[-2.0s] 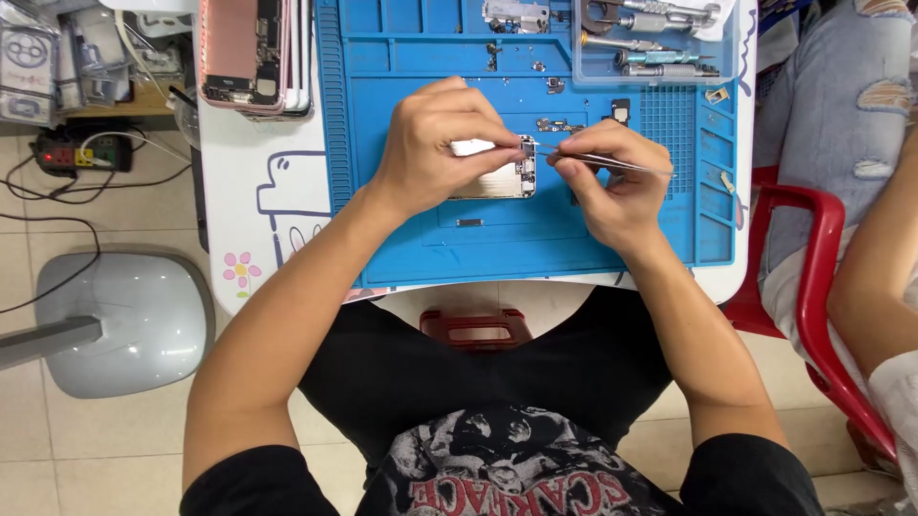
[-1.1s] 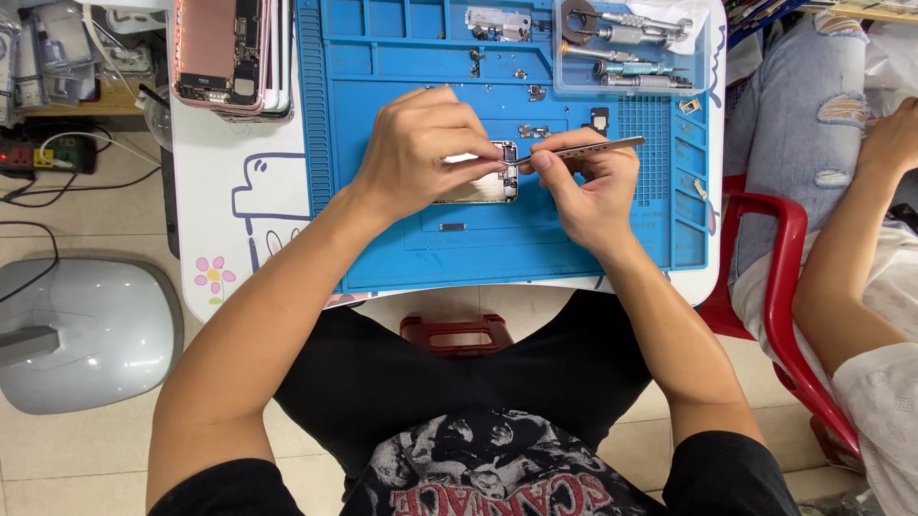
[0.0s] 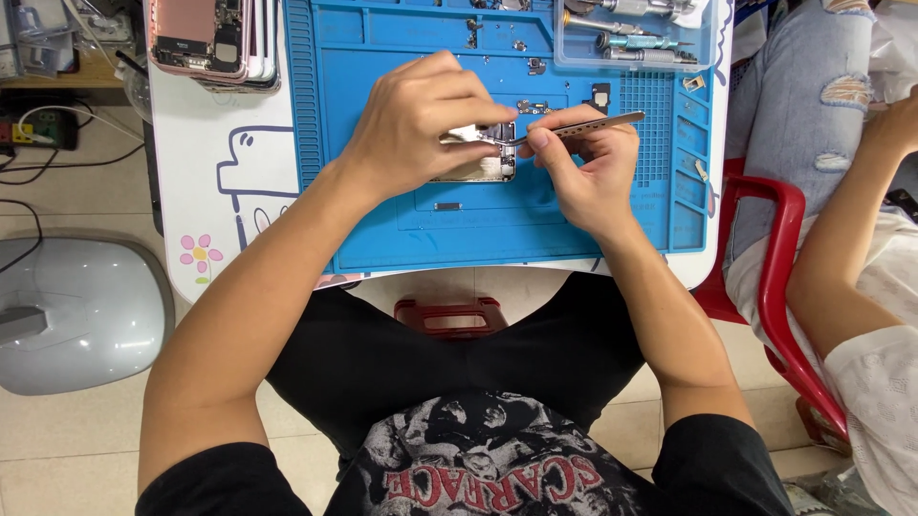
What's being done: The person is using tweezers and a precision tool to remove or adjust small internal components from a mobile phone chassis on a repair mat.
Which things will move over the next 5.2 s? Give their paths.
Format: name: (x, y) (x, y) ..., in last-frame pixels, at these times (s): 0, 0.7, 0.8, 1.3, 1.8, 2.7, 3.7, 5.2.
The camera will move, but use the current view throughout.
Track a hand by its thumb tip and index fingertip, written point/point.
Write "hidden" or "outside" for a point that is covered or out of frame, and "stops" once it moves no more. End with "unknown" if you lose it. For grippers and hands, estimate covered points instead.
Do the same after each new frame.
metal tweezers: (579, 129) (455, 226) (450, 226) (444, 233) (468, 229) (642, 191) stops
silver-grey precision screwdriver: (635, 6) hidden hidden hidden hidden hidden (635, 3) (561, 163)
left hand: (508, 145)/(506, 119) (486, 150)/(491, 136) (488, 151)/(491, 138) (487, 152)/(489, 137) (486, 149)/(487, 141) (493, 184)/(493, 167) (496, 185)/(490, 180) (490, 191)/(492, 184)
right hand: (534, 128)/(530, 132) (429, 228)/(428, 224) (428, 226)/(426, 222) (422, 231)/(421, 227) (441, 229)/(441, 220) (623, 196)/(643, 157) (646, 16)/(650, 28) (529, 165)/(541, 161)

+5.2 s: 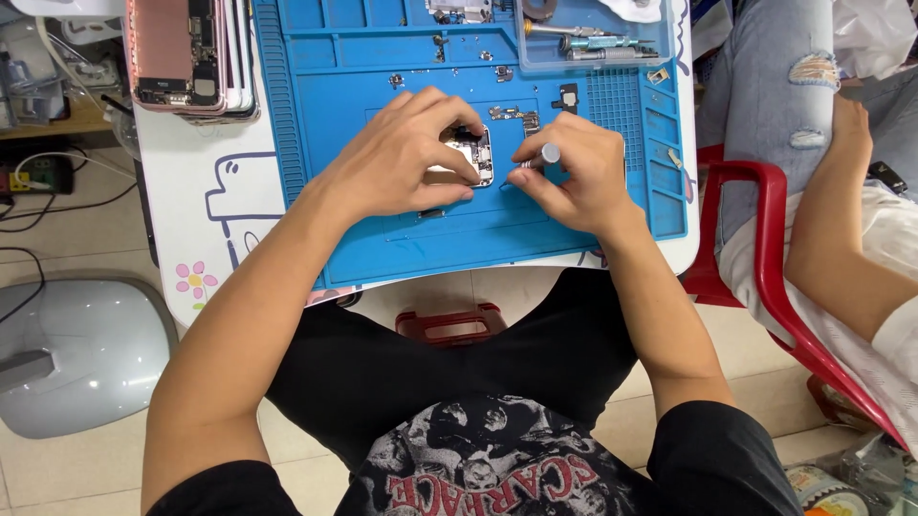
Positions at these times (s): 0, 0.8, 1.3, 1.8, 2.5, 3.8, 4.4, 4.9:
silver-grey precision screwdriver: (535, 162) (520, 159) (516, 163) (508, 172) (499, 177) (495, 173) (496, 173) (590, 24)
left hand: (472, 195)/(474, 189) (467, 177)/(468, 181) stops
right hand: (506, 167)/(518, 162) (510, 158)/(504, 157) (490, 162)/(502, 165) (498, 160)/(497, 156) (512, 170)/(502, 161) (519, 154)/(491, 149) (523, 156)/(498, 155) (624, 29)/(613, 19)

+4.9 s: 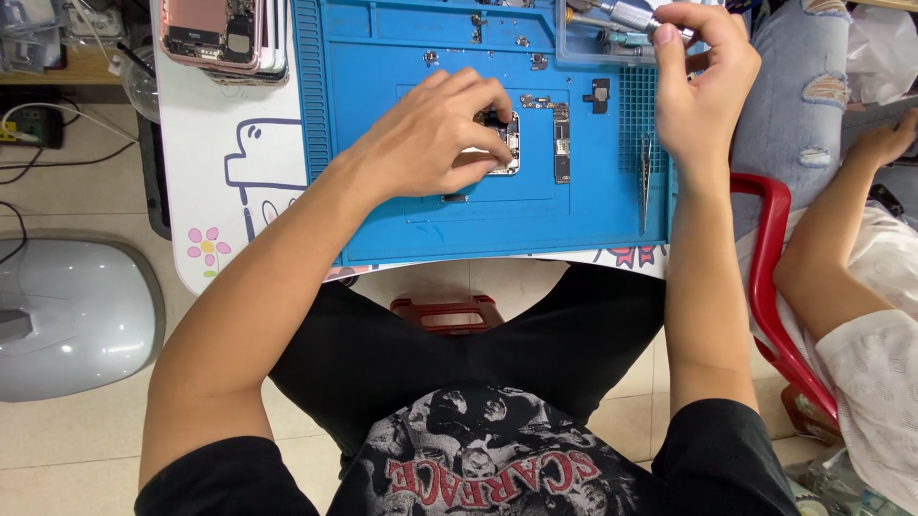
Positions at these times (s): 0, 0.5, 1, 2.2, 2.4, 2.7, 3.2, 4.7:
metal tweezers: (645, 183) (645, 183) (645, 183) (689, 168) (689, 195) (677, 209) (668, 181) (557, 163)
right hand: (667, 26)/(658, 14) (664, 24)/(656, 17) (680, 78)/(675, 71) (681, 183)/(692, 173) (685, 196)/(688, 189) (649, 206)/(681, 194) (608, 174)/(601, 189) (520, 161)/(523, 163)

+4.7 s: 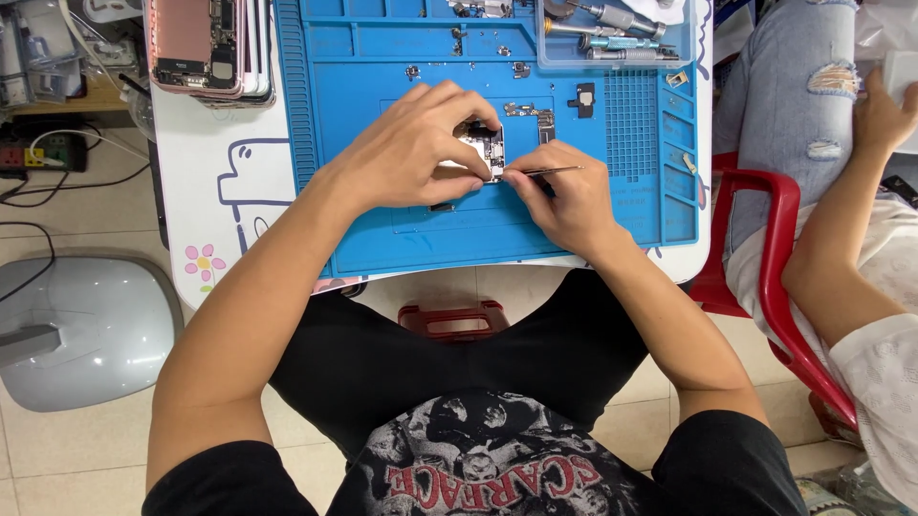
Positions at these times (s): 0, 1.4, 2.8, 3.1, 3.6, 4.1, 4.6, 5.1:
metal tweezers: (539, 171) (548, 168) (564, 163) (560, 177) (552, 185) (555, 186) (511, 214) (457, 226)
left hand: (482, 188)/(483, 184) (486, 177)/(483, 173) (499, 133)/(491, 129) (500, 140)/(494, 137) (499, 142)/(495, 135) (503, 149)/(498, 139) (491, 137)/(479, 135) (491, 155)/(467, 148)
right hand: (508, 170)/(511, 171) (514, 168)/(510, 174) (526, 150)/(532, 146) (520, 155)/(528, 156) (511, 164)/(517, 161) (514, 164)/(520, 163) (474, 214)/(473, 219) (425, 227)/(425, 228)

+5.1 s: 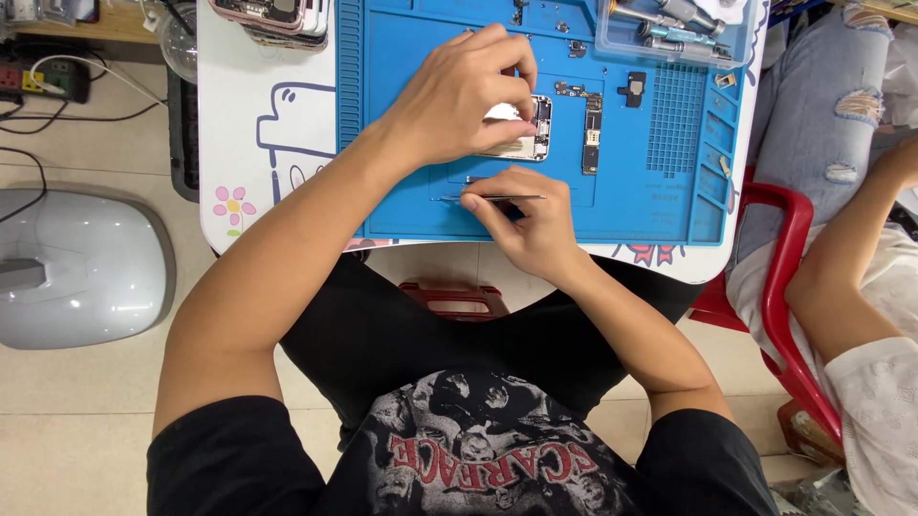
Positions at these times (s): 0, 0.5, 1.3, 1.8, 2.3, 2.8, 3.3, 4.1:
metal tweezers: (498, 198) (495, 199) (495, 197) (572, 197) (616, 175) (611, 172) (597, 183) (486, 195)
left hand: (537, 131)/(516, 120) (533, 133)/(534, 114) (531, 130)/(532, 112) (544, 115)/(537, 115) (555, 144)/(531, 135) (553, 137)/(524, 138) (551, 114)/(525, 125) (553, 125)/(516, 112)
right hand: (465, 196)/(464, 196) (462, 196)/(461, 197) (463, 196)/(462, 194) (546, 186)/(533, 186) (586, 157)/(574, 157) (585, 156)/(575, 155) (562, 170)/(551, 173) (455, 191)/(454, 192)

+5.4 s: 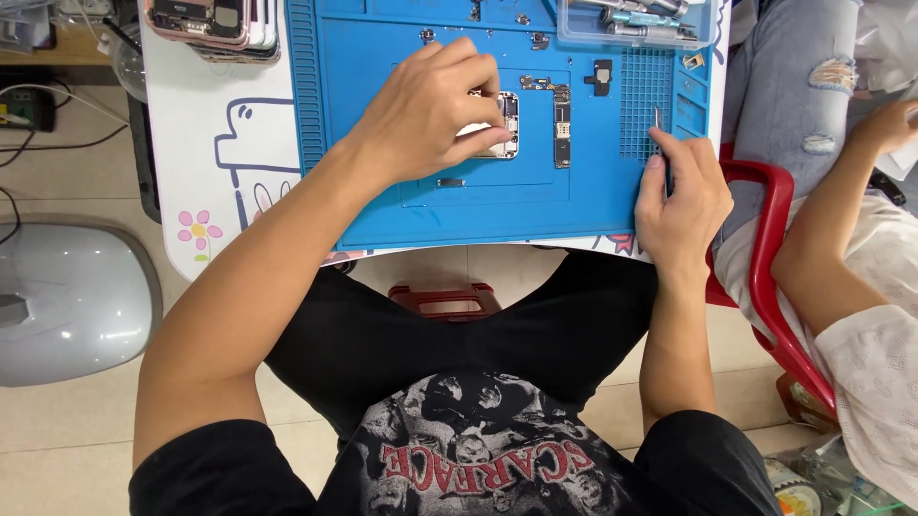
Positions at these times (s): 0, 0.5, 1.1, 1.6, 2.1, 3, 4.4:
silver-grey precision screwdriver: hidden hidden hidden outside outside (571, 114) (550, 118)
left hand: (513, 136)/(494, 129) (502, 164)/(503, 129) (498, 167)/(502, 133) (498, 165)/(502, 135) (495, 171)/(509, 118) (498, 161)/(504, 118) (495, 164)/(512, 142)
right hand: (660, 157)/(656, 132) (674, 130)/(671, 119) unknown

